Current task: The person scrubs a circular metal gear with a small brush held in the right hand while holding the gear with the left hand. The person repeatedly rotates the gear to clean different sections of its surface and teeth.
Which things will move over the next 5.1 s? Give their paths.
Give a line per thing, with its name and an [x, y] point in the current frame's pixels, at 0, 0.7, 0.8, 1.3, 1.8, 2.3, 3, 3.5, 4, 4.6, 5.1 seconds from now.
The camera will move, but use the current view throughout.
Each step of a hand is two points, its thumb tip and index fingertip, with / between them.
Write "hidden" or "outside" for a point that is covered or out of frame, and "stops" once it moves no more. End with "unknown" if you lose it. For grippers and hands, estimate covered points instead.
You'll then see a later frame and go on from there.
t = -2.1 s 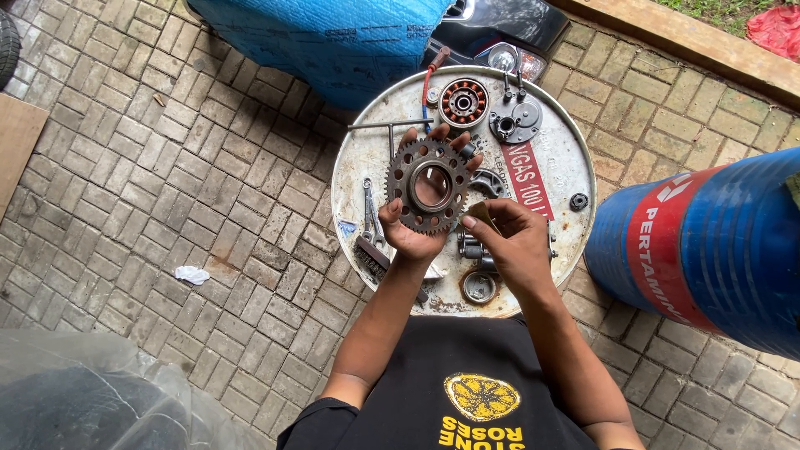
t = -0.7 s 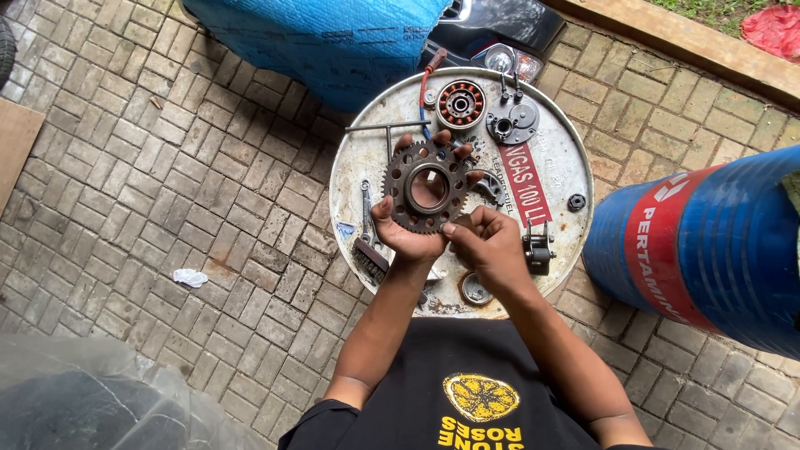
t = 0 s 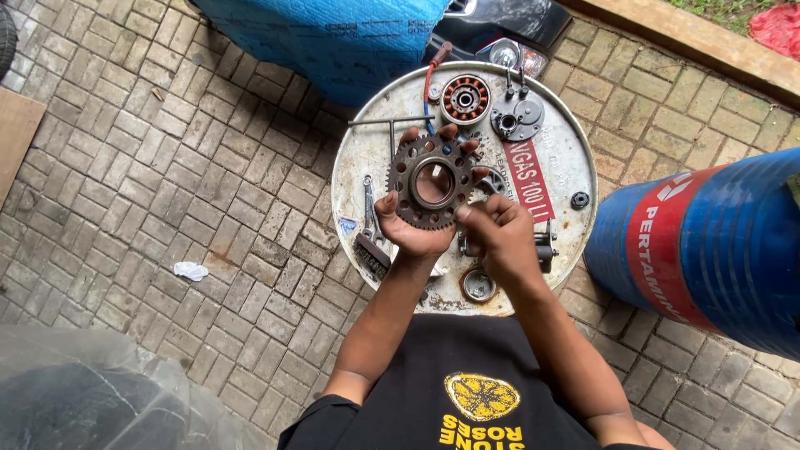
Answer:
small folded piece of sandpaper: [476, 211] [465, 223] [483, 203] [477, 206] [469, 221] [468, 225] [483, 203] [480, 204] [475, 218] [480, 214] [482, 219]
left hand: [391, 194]/[411, 131] [393, 195]/[414, 132] [396, 196]/[416, 132] [392, 195]/[414, 133] [391, 197]/[411, 134] [388, 200]/[412, 136] [393, 200]/[413, 137] [393, 201]/[414, 135] [396, 201]/[418, 135] [395, 202]/[421, 135] [395, 197]/[429, 138]
right hand: [458, 210]/[479, 223] [451, 218]/[471, 230] [466, 199]/[486, 214] [460, 206]/[481, 220] [453, 219]/[472, 231] [450, 224]/[472, 236] [467, 200]/[485, 217] [463, 204]/[486, 217] [458, 220]/[484, 229] stops

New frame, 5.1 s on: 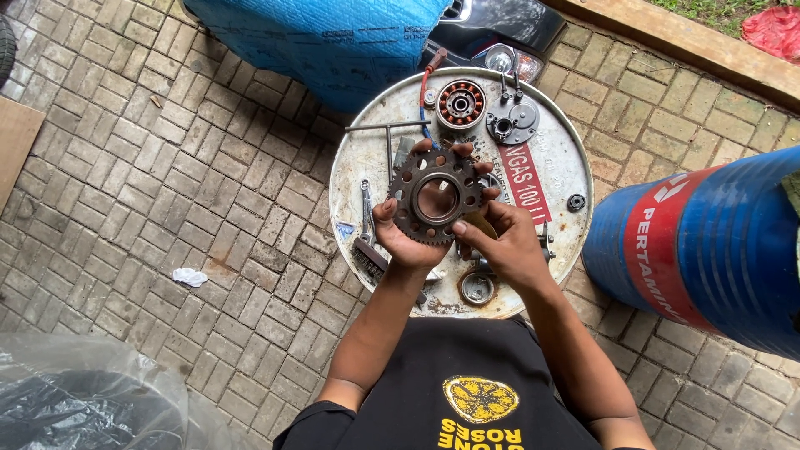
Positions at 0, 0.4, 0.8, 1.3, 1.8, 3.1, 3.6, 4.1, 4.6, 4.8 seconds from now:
round metal gear with holes: [435, 198] [438, 201] [438, 201] [442, 197] [442, 197] [463, 195] [467, 206] [429, 192] [415, 200] [415, 201]
small folded piece of sandpaper: [478, 224] [482, 233] [485, 228] [487, 225] [485, 227] [516, 228] [518, 217] [482, 216] [464, 229] [465, 231]
left hand: [391, 203]/[424, 144] [393, 206]/[428, 149] [395, 206]/[430, 147] [399, 201]/[436, 142] [400, 202]/[438, 141] [423, 207]/[448, 144] [434, 229]/[436, 166] [389, 205]/[409, 145] [375, 210]/[396, 148] [374, 209]/[398, 148]
right hand: [459, 226]/[471, 231] [462, 231]/[472, 233] [461, 228]/[467, 236] [465, 223]/[469, 238] [460, 230]/[467, 235] [491, 227]/[496, 248] [493, 215]/[500, 245] [464, 209]/[463, 231] [446, 221]/[446, 241] [443, 224]/[445, 242]

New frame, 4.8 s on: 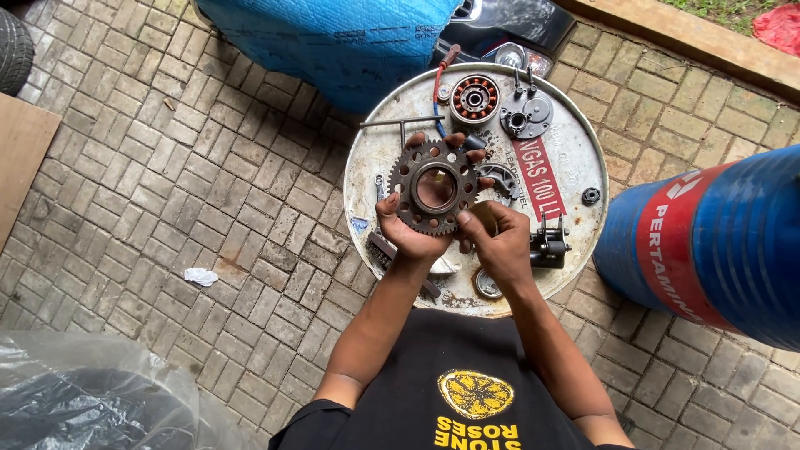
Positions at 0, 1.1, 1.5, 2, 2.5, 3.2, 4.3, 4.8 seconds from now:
left hand: [393, 196]/[417, 135] [398, 197]/[421, 141] [395, 202]/[418, 141] [387, 201]/[409, 140] [387, 199]/[410, 139] [395, 202]/[417, 141] [397, 213]/[419, 148] [396, 210]/[423, 149]

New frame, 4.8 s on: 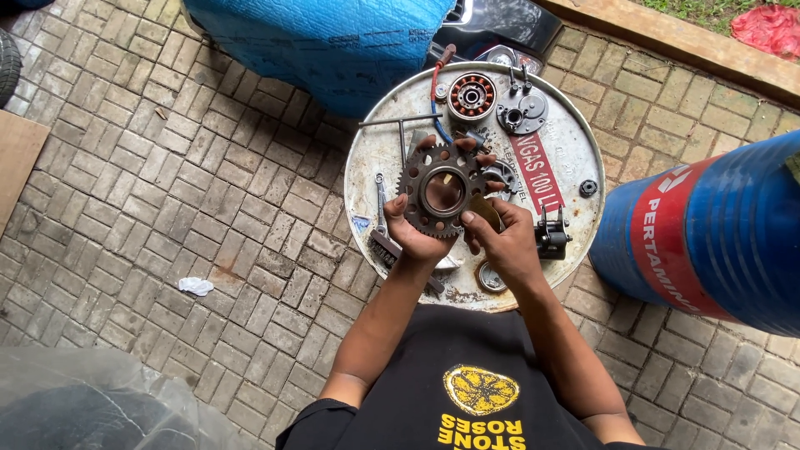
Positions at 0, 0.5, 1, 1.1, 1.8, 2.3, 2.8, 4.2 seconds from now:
small folded piece of sandpaper: [485, 214] [490, 206] [488, 208] [488, 212] [489, 215] [492, 204] [489, 224] [498, 228]
left hand: [403, 200]/[428, 140] [405, 193]/[433, 136] [407, 186]/[436, 132] [406, 187]/[434, 133] [406, 191]/[437, 132] [415, 192]/[441, 132] [409, 194]/[440, 134] [396, 194]/[425, 134]
right hand: [460, 213]/[469, 228] [469, 203]/[475, 228] [464, 206]/[475, 225] [463, 209]/[475, 226] [463, 213]/[471, 224] [470, 203]/[474, 219] [464, 224]/[471, 223] [481, 227]/[481, 228]

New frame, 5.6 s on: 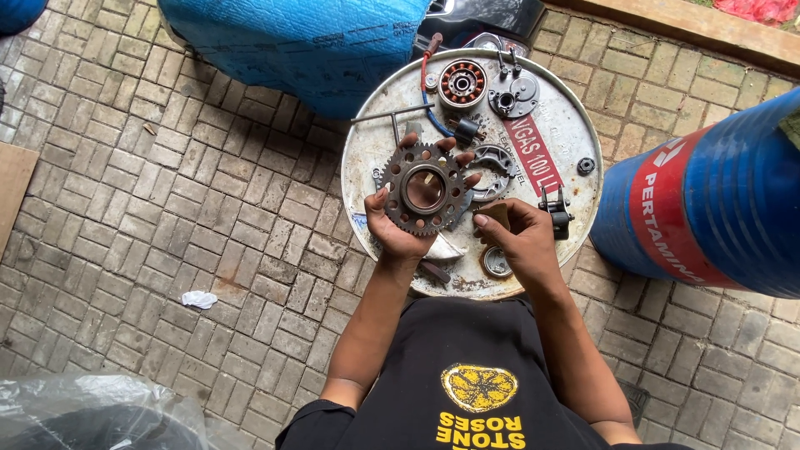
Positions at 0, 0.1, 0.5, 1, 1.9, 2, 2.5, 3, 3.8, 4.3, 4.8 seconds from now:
round metal gear with holes: [422, 190] [424, 192] [447, 193] [498, 178] [516, 163] [518, 160] [512, 168] [511, 170] [520, 170] [509, 164] [509, 168]
small folded piece of sandpaper: [492, 217] [491, 220] [488, 238] [535, 215] [560, 189] [559, 187] [550, 187] [557, 191] [556, 195] [558, 187] [544, 194]
left hand: [382, 190]/[413, 136] [383, 192]/[414, 138] [410, 200]/[438, 141] [460, 190]/[486, 130] [478, 172]/[503, 114] [479, 172]/[503, 112] [473, 174]/[497, 119] [474, 173]/[500, 119] [482, 171]/[515, 115] [475, 181]/[487, 116] [484, 191]/[488, 122]
right hand: [476, 219]/[481, 210] [473, 222]/[478, 215] [469, 233]/[474, 234] [511, 206]/[520, 221] [534, 189]/[552, 210] [535, 185]/[556, 207] [526, 185]/[541, 203] [537, 192]/[553, 215] [535, 207]/[548, 217] [541, 195]/[546, 191] [524, 194]/[537, 205]

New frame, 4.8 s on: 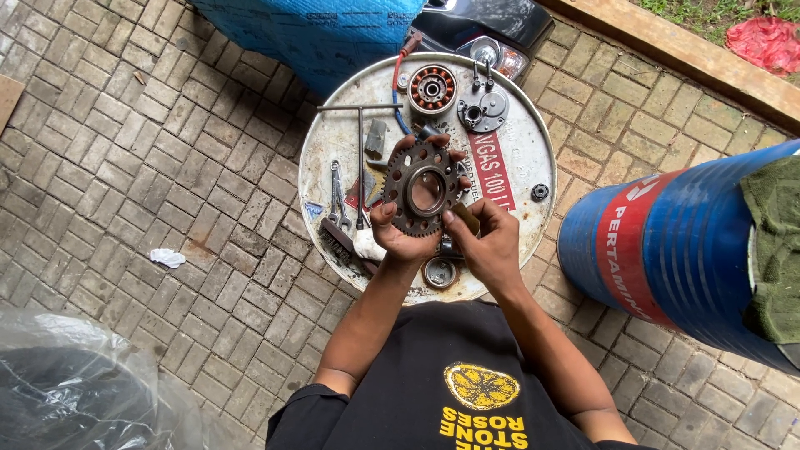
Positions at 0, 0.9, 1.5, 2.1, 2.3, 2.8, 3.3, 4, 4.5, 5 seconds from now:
round metal gear with holes: [421, 189] [428, 188] [428, 188] [432, 187] [432, 187] [431, 188] [429, 186] [426, 187] [403, 191] [381, 196]
small folded piece of sandpaper: [465, 217] [476, 208] [472, 217] [477, 213] [477, 216] [477, 214] [474, 214] [491, 206] [461, 228] [430, 239]
left hand: [392, 208]/[408, 139] [399, 207]/[418, 138] [397, 207]/[418, 140] [399, 202]/[421, 136] [397, 204]/[421, 136] [398, 205]/[421, 137] [397, 204]/[419, 135] [387, 202]/[414, 133] [359, 199]/[392, 135] [336, 202]/[372, 135]
right hand: [446, 215]/[458, 227] [460, 202]/[473, 217] [454, 213]/[467, 226] [460, 205]/[473, 218] [459, 206]/[473, 221] [458, 209]/[473, 222] [456, 207]/[470, 221] [461, 195]/[476, 210] [448, 226]/[460, 223] [431, 226]/[430, 242]

